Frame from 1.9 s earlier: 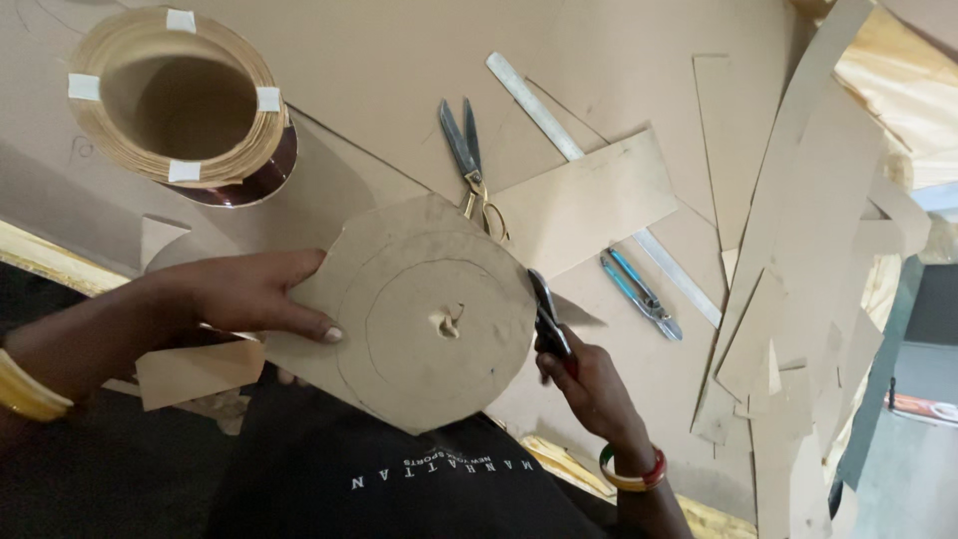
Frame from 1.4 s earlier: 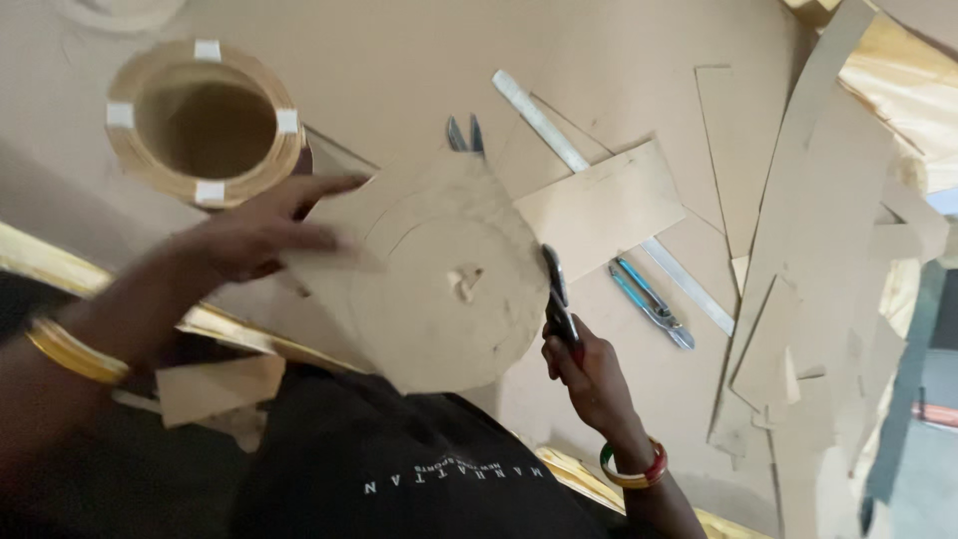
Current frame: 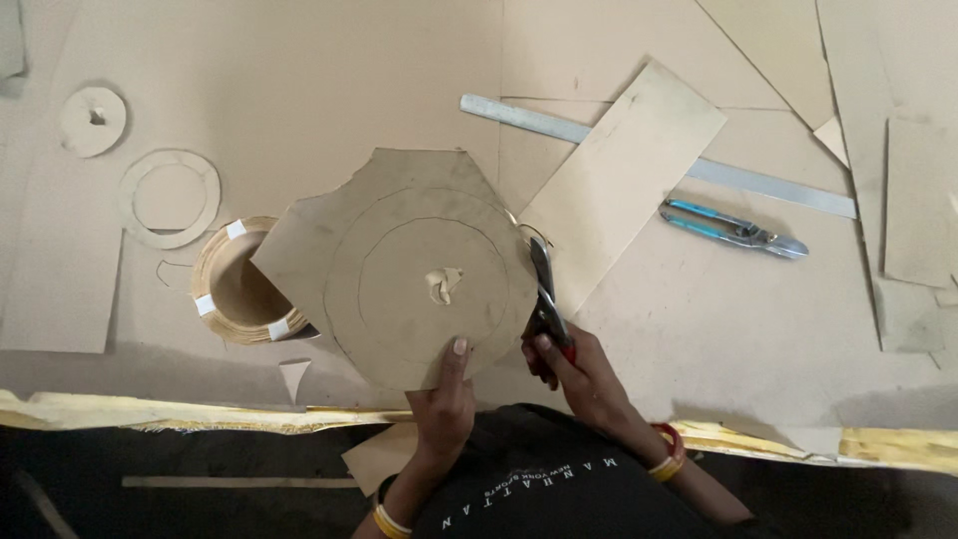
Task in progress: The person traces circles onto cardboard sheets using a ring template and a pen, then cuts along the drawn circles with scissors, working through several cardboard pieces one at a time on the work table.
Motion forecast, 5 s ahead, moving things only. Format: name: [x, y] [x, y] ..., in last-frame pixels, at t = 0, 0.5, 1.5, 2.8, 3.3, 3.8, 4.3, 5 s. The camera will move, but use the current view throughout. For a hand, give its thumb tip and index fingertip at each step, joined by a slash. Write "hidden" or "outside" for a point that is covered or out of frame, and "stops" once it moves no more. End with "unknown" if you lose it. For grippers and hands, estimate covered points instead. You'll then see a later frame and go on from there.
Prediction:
cardboard piece trimmed into a disc: [416, 273] [289, 285] [457, 259] [399, 282] [360, 260] [402, 265] [415, 281] [424, 300]
gold-handled scissors: [534, 237] [534, 237] [534, 237] [424, 215] [432, 271] [548, 285] [534, 276] [566, 294]
red-handled snips: [548, 307] [682, 238] [651, 357] [567, 339] stops
squarish cardboard sheet with center hole: hidden [572, 275] [618, 269] stops
left hand: [458, 368]/[460, 338] [369, 389]/[367, 363] [451, 312]/[448, 295] [416, 337]/[395, 317] [399, 341]/[385, 320] [413, 355]/[417, 326] [430, 353]/[428, 342] [431, 376]/[432, 366]
right hand: [538, 334]/[529, 348] [655, 284]/[649, 292] [640, 382]/[617, 370] [514, 258]/[524, 241] [528, 297]/[525, 306] [566, 377]/[542, 375] [563, 374]/[541, 375] [556, 384]/[548, 385]

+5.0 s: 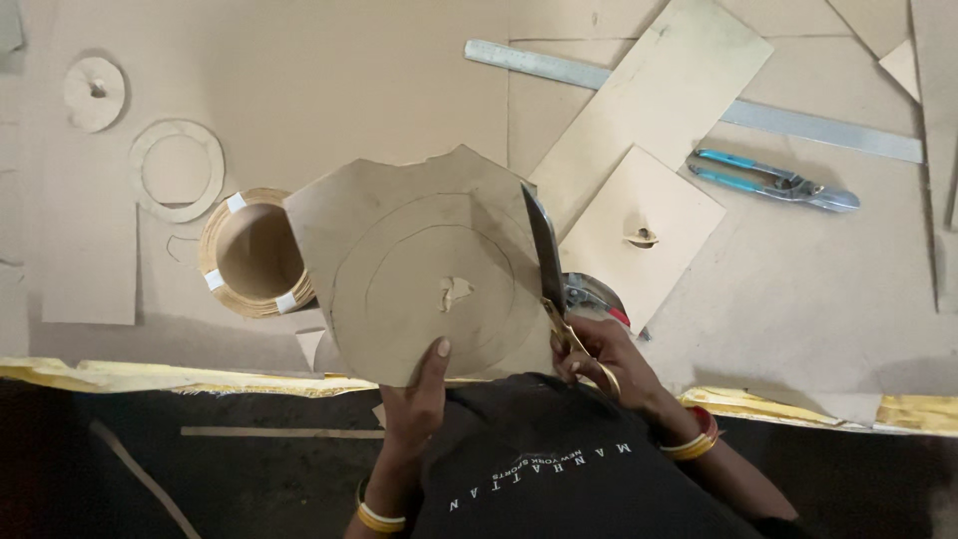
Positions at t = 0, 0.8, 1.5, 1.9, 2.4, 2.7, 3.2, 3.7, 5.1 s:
cardboard piece trimmed into a disc: [434, 273] [447, 282] [471, 293] [476, 298] [491, 299] [490, 301] [494, 310] [500, 320] [527, 341]
gold-handled scissors: [554, 302] [574, 304] [588, 300] [592, 295] [600, 295] [597, 297] [600, 302] [593, 319] [577, 318]
left hand: [443, 350]/[444, 339] [453, 355]/[456, 340] [469, 365]/[471, 351] [467, 366]/[469, 354] [471, 367]/[473, 349] [469, 365]/[472, 348] [467, 371]/[468, 348] [465, 373]/[467, 335] [484, 373]/[493, 328]
right hand: [570, 361]/[564, 359] [560, 351]/[570, 351] [578, 346]/[588, 342] [587, 349]/[599, 337] [603, 352]/[612, 336] [596, 346]/[608, 344] [609, 352]/[626, 351] [620, 364]/[640, 360] [637, 353]/[656, 339]

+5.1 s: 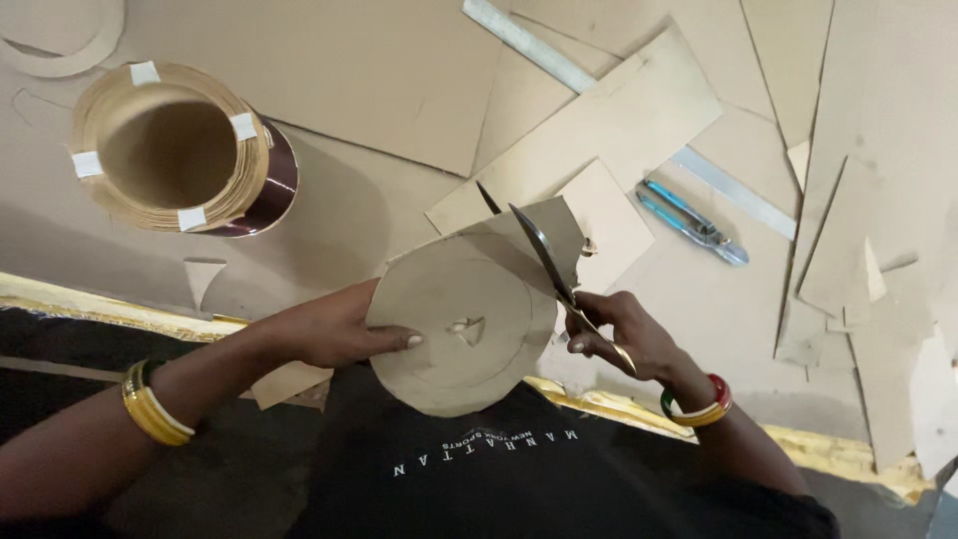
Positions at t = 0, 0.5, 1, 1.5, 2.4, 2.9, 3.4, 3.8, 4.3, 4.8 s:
cardboard piece trimmed into a disc: [464, 317] [449, 286] [367, 220] [372, 245] [402, 265] [405, 263] [409, 265] [412, 271] [416, 276] [423, 283]
gold-handled scissors: [567, 299] [551, 285] [499, 265] [507, 286] [536, 288] [539, 290] [548, 287] stops
left hand: [415, 342]/[429, 298] [395, 292]/[404, 248] [409, 292]/[415, 268] [404, 314]/[415, 291] [432, 327]/[437, 306] [427, 320]/[430, 296] [424, 328]/[425, 309] [422, 332]/[422, 320] [421, 338]/[421, 326] [420, 343]/[424, 327]
right hand: [567, 348]/[581, 338] [545, 327]/[541, 340] [495, 314]/[476, 326] [493, 334]/[492, 343] [520, 336]/[518, 335] [530, 341]/[530, 336] [537, 344]/[548, 343] [541, 340]/[550, 346] [543, 339]/[549, 339] [552, 340]/[561, 343]

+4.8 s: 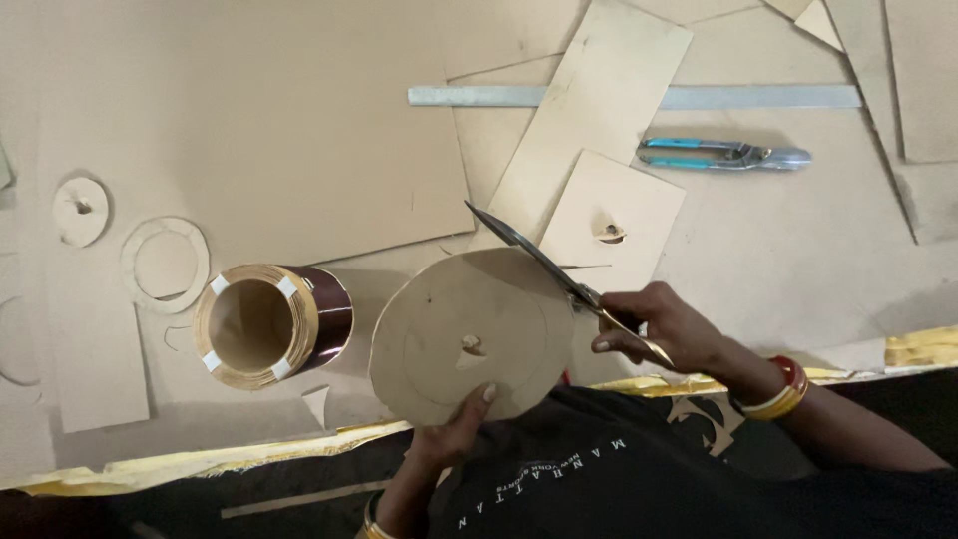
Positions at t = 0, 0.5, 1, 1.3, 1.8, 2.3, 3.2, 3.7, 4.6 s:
cardboard piece trimmed into a disc: [470, 340] [473, 341] [431, 318] [361, 220] [333, 218] stops
gold-handled scissors: [579, 293] [577, 291] [578, 283] [656, 250] [677, 266] [592, 302] [511, 417] [422, 445] [401, 438]
squarish cardboard sheet with center hole: [611, 229] [611, 229] [611, 229] [611, 229] [613, 184] [419, 297] [392, 298] [335, 355] [244, 410]
curved cardboard offcut: hidden hidden [582, 250] [582, 250] [612, 215] [556, 339] stops
left hand: [489, 394]/[488, 378] [484, 395]/[485, 382] [436, 367]/[425, 332] [406, 279]/[425, 267] [576, 224]/[573, 203] [425, 358]/[425, 346] [418, 323]/[419, 303] [370, 411]/[372, 393] [310, 450]/[317, 433]
right hand: [596, 347]/[614, 343] [594, 347]/[612, 340] [594, 328]/[606, 337] [641, 301]/[645, 320] [672, 299]/[662, 319] [599, 337]/[591, 349] [512, 476]/[507, 464] [407, 538]/[412, 474] [377, 504]/[390, 481]

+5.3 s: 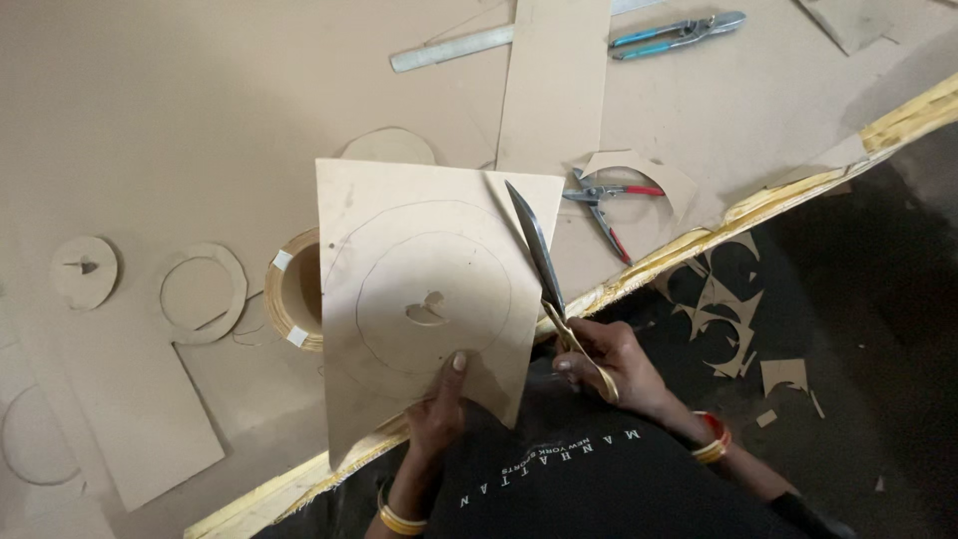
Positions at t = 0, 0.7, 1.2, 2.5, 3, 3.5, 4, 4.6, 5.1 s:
gold-handled scissors: [555, 307] [571, 304] [572, 299] [589, 280] [591, 271] [594, 268] [592, 264] [591, 268] [518, 266]
squarish cardboard sheet with center hole: [430, 305] [452, 311] [456, 314] [475, 320] [482, 316] [486, 317] [489, 321] [486, 324] [419, 261]
left hand: [453, 373]/[460, 350] [468, 369]/[472, 361] [466, 372]/[471, 363] [470, 379]/[472, 371] [465, 371]/[466, 354] [465, 375]/[465, 349] [466, 378]/[465, 349] [451, 374]/[452, 349] [474, 382]/[464, 342]
right hand: [556, 360]/[563, 362] [580, 358]/[579, 355] [575, 350]/[577, 344] [605, 336]/[611, 326] [606, 326]/[624, 323] [611, 318]/[622, 311] [610, 316]/[623, 311] [616, 314]/[619, 310] [524, 297]/[522, 329]

